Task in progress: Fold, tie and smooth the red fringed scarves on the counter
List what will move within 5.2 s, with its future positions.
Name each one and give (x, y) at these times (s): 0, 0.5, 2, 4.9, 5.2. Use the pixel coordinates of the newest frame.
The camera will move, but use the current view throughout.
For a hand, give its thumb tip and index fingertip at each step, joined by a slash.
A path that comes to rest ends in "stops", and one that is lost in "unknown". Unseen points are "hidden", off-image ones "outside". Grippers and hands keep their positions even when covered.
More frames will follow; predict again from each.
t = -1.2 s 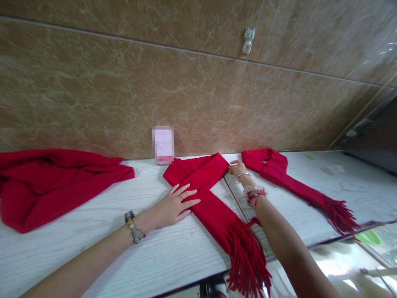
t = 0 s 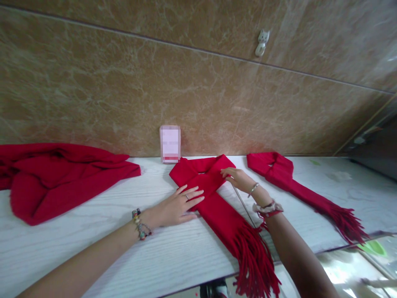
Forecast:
red fringed scarf, folded in a loop: (216, 207) (214, 206) (215, 197) (260, 190) (259, 190)
left hand: (196, 217)/(206, 200) (187, 188)/(194, 182) (179, 168)/(179, 164) (234, 157)/(230, 156) (231, 157)/(227, 156)
right hand: (225, 179)/(220, 181) (224, 168)/(221, 165) (236, 157)/(238, 158) (276, 161)/(276, 164) (273, 159)/(274, 163)

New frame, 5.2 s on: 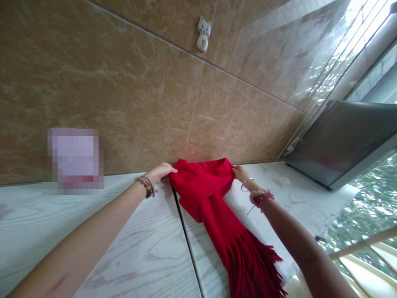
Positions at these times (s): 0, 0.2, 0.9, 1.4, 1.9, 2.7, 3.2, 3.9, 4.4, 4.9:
left hand: (180, 172)/(176, 172) (179, 173)/(176, 171) (180, 193)/(188, 185) (191, 206)/(201, 196) (189, 196)/(197, 194) (182, 198)/(190, 199) (182, 204)/(187, 205) (192, 203)/(195, 189) (193, 197)/(190, 183) (206, 222)/(204, 199)
right hand: (229, 170)/(230, 175) (230, 172)/(228, 173) (233, 206)/(231, 206) (228, 243)/(226, 217) (231, 242)/(225, 229) (241, 240)/(220, 229) (254, 258)/(229, 236) (213, 225)/(209, 202) (222, 203)/(222, 189) (228, 185)/(226, 176)

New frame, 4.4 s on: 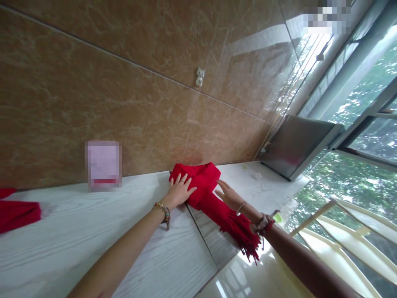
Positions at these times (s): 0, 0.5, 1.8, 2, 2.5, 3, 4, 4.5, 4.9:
red fringed scarf, folded in a loop: (208, 199) (208, 199) (204, 195) (206, 195) (208, 195) (207, 189) (211, 194) stops
left hand: (195, 187)/(191, 179) (205, 202)/(202, 189) (187, 185)/(181, 176) (189, 189)/(183, 179) (188, 188)/(183, 177) (182, 188)/(179, 177) (97, 225)/(102, 208) (37, 227)/(24, 210) (15, 232)/outside
right hand: (215, 190)/(214, 182) (218, 178)/(216, 172) (200, 176)/(201, 176) (202, 177)/(200, 177) (197, 191)/(197, 178) unknown

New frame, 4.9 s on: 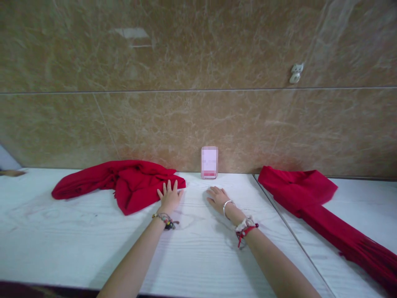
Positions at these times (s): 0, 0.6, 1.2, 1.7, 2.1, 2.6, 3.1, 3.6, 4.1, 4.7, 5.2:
red fringed scarf: (105, 172) (105, 172) (105, 172) (103, 171) (118, 171) (217, 180) (192, 187) (195, 147) (246, 184) (256, 193) (259, 194)
red fringed scarf, crumpled: (141, 190) (141, 190) (141, 190) (141, 190) (141, 190) (141, 190) (141, 190) (168, 188) (178, 182) (179, 181) (174, 179)
left hand: (180, 190)/(175, 181) (160, 179)/(149, 171) (147, 179)/(135, 175) (145, 180)/(132, 176) (140, 178)/(124, 174) (160, 178)/(157, 167) (158, 178)/(157, 167) (157, 179)/(156, 168) (166, 179)/(162, 166) (175, 182)/(173, 168) (161, 177)/(152, 170)
right hand: (208, 198)/(205, 192) (201, 197)/(198, 189) (162, 173)/(160, 168) (159, 168)/(156, 168) (177, 165)/(175, 167) (320, 162)/(300, 160) (177, 197)/(176, 174) (228, 142)/(224, 135) (212, 182)/(209, 165) (260, 188)/(247, 178) (186, 185)/(194, 168)

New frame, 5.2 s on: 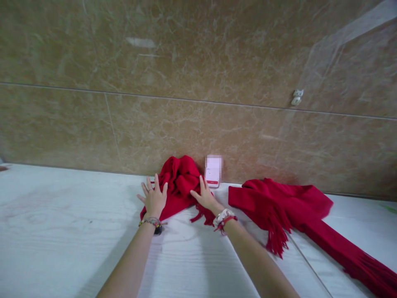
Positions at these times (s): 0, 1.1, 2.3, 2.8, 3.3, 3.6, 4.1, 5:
red fringed scarf, crumpled: (179, 186) (142, 175) (145, 178) (147, 177) (148, 178) (147, 177) (149, 179) (150, 182)
left hand: (165, 183)/(156, 175) (132, 174)/(131, 166) (128, 176)/(126, 174) (126, 180)/(121, 175) (128, 182)/(120, 175) (145, 188)/(129, 176) (142, 186)/(129, 174) (220, 206)/(217, 191)
right hand: (190, 193)/(198, 176) (143, 180)/(154, 166) unknown

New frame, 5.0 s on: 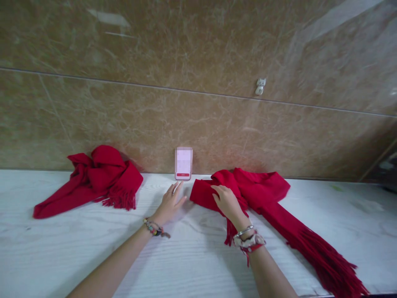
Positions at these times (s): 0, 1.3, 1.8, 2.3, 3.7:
red fringed scarf: (223, 197) (198, 217) stops
left hand: (186, 198)/(185, 184) (178, 190)/(181, 182) (183, 195)/(188, 187) (185, 198)/(190, 189) (189, 198)/(191, 196)
right hand: (214, 195)/(209, 189) (201, 199)/(197, 198) (200, 198)/(196, 198) (196, 201)/(193, 202) (197, 197)/(196, 200)

